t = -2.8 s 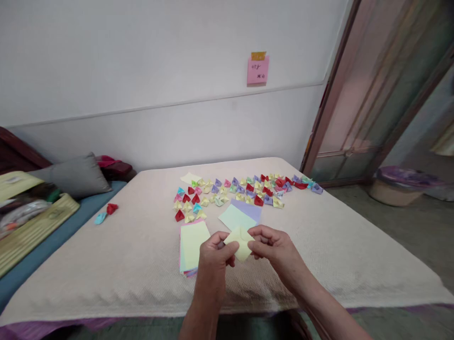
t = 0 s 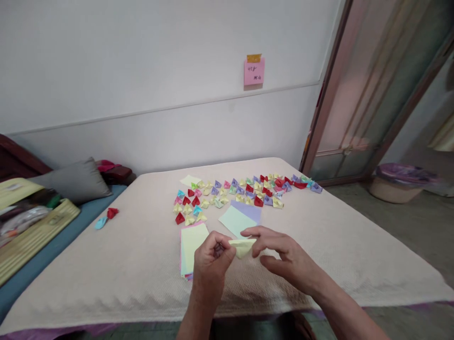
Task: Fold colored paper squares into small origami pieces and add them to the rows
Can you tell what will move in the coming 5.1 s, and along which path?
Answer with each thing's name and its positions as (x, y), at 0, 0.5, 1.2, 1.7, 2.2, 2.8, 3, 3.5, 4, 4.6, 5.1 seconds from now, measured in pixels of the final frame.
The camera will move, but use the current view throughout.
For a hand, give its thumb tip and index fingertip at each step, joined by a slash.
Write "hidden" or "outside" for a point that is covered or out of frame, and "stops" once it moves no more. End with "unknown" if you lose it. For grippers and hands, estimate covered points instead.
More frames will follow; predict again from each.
left hand: (236, 247)/(229, 252) (238, 245)/(237, 242) (251, 251)/(248, 256) (241, 245)/(240, 249) (237, 243)/(237, 252) (241, 245)/(243, 256) (239, 244)/(241, 254) (243, 248)/(244, 257) (243, 251)/(244, 261) (240, 248)/(241, 261) (245, 251)/(242, 265)
right hand: (257, 257)/(255, 260) (248, 243)/(247, 255) (248, 244)/(251, 256) (247, 241)/(250, 248) (246, 245)/(250, 258) (252, 238)/(250, 234) (254, 239)/(259, 247) (253, 241)/(255, 241) (253, 242)/(259, 249) stops

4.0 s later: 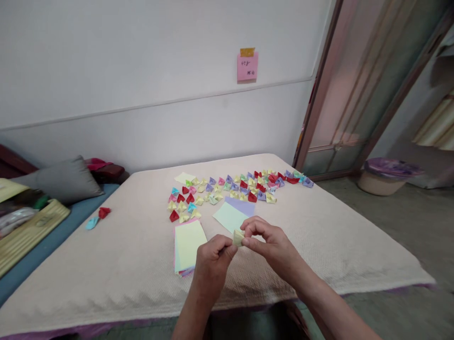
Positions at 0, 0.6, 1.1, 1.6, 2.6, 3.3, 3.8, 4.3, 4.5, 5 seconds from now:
pale yellow origami piece: (238, 239) (235, 237) (238, 238) (239, 244) (236, 243) (238, 240) (232, 235) (234, 235) (234, 237) (227, 239)
left hand: (235, 246)/(235, 256) (232, 243)/(232, 256) (236, 246)/(233, 260) (239, 245)/(238, 240) (238, 245)/(236, 237) (233, 244)/(241, 243) (223, 239)/(228, 244) (232, 241)/(237, 247) (229, 240)/(234, 240) (225, 242)/(230, 244)
right hand: (244, 237)/(249, 243) (241, 238)/(246, 242) (242, 237)/(247, 243) (240, 245)/(244, 250) (241, 237)/(241, 234) (241, 234)/(242, 234) (236, 240)/(238, 243) (239, 241)/(246, 246) (237, 241)/(246, 248) (229, 248)/(238, 255)

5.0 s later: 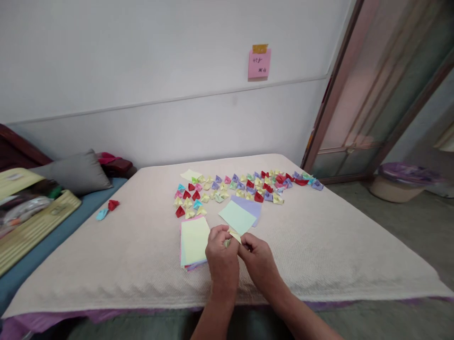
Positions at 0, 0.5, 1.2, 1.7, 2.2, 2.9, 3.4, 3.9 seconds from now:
pale yellow origami piece: (235, 237) (243, 235) (245, 244) (246, 244) (247, 248) (245, 248) stops
left hand: (232, 239)/(238, 242) (230, 229)/(234, 235) (240, 246)/(237, 251) (243, 247)/(239, 249) (242, 252)/(241, 257) (241, 244)/(240, 256) (242, 244)/(241, 258) (238, 238)/(236, 252)
right hand: (237, 246)/(245, 254) (247, 235)/(252, 239) (251, 246)/(251, 247) (251, 251)/(248, 245) (253, 249)/(250, 246) (252, 245)/(253, 249) (249, 235)/(248, 242) (247, 238)/(246, 248)

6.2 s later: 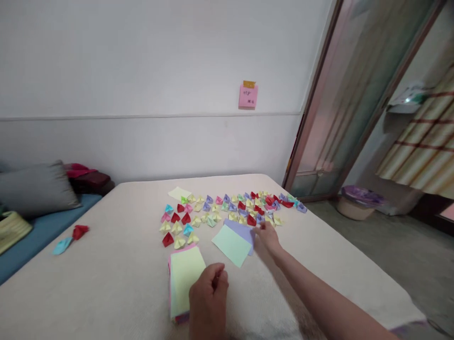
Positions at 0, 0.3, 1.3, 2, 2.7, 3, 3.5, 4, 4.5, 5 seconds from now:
lavender paper sheet: (243, 230) (224, 239) (238, 258) (250, 286) (255, 280) (253, 282) (248, 277) (252, 280) (252, 262) (256, 274)
left hand: (224, 269)/(226, 267) (220, 271)/(225, 270) (226, 262)/(228, 268) (231, 277)/(225, 292) (222, 279)/(214, 255) (232, 274)/(227, 259) (231, 273)/(232, 274) (234, 280)/(233, 270) (238, 280)/(235, 280) (244, 279)/(242, 284)
right hand: (253, 228)/(253, 224) (239, 247)/(240, 251) (267, 259)/(268, 273) (265, 269)/(267, 269) (278, 270)/(276, 280) (275, 272)/(273, 279) (265, 270)/(261, 254) (271, 273)/(269, 274) (278, 277)/(279, 289) (273, 264)/(275, 272)

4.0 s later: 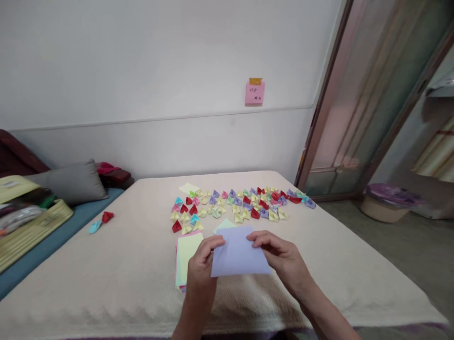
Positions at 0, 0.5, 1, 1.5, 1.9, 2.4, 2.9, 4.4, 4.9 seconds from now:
lavender paper sheet: (239, 252) (238, 237) (242, 247) (243, 257) (244, 260) (243, 260) (246, 264) (249, 270) (257, 285)
left hand: (224, 253)/(225, 245) (226, 250)/(225, 252) (233, 251)/(231, 256) (229, 251)/(224, 258) (227, 250)/(222, 261) (228, 249)/(212, 241) (232, 257)/(219, 237) (232, 268)/(230, 244) (239, 289)/(260, 266)
right hand: (256, 248)/(255, 249) (260, 249)/(260, 260) (259, 241)/(260, 247) (257, 245)/(265, 252) (254, 245)/(264, 252) (254, 243)/(264, 235) (256, 244)/(263, 235) (256, 248)/(263, 239) (259, 256)/(262, 243)

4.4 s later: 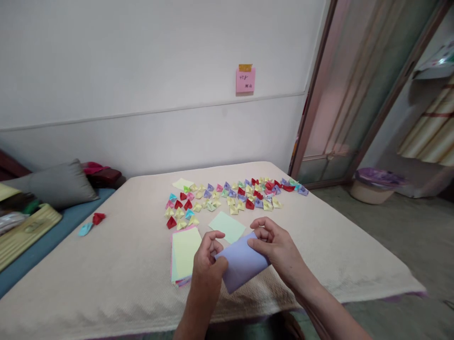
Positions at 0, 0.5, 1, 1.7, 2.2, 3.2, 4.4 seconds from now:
lavender paper sheet: (243, 262) (251, 275) (236, 249) (231, 244) (228, 243) (229, 237) (229, 234)
left hand: (225, 261)/(223, 237) (233, 280)/(253, 257) (226, 263)/(233, 235) (221, 258)/(224, 230) (219, 256)/(220, 229) (236, 250)/(234, 238) (212, 237)/(214, 250)
right hand: (248, 239)/(255, 229) (252, 247)/(254, 234) (243, 241)/(244, 223) (242, 244)/(237, 237) (243, 259)/(235, 222) (238, 253)/(239, 220) (238, 254)/(233, 234)

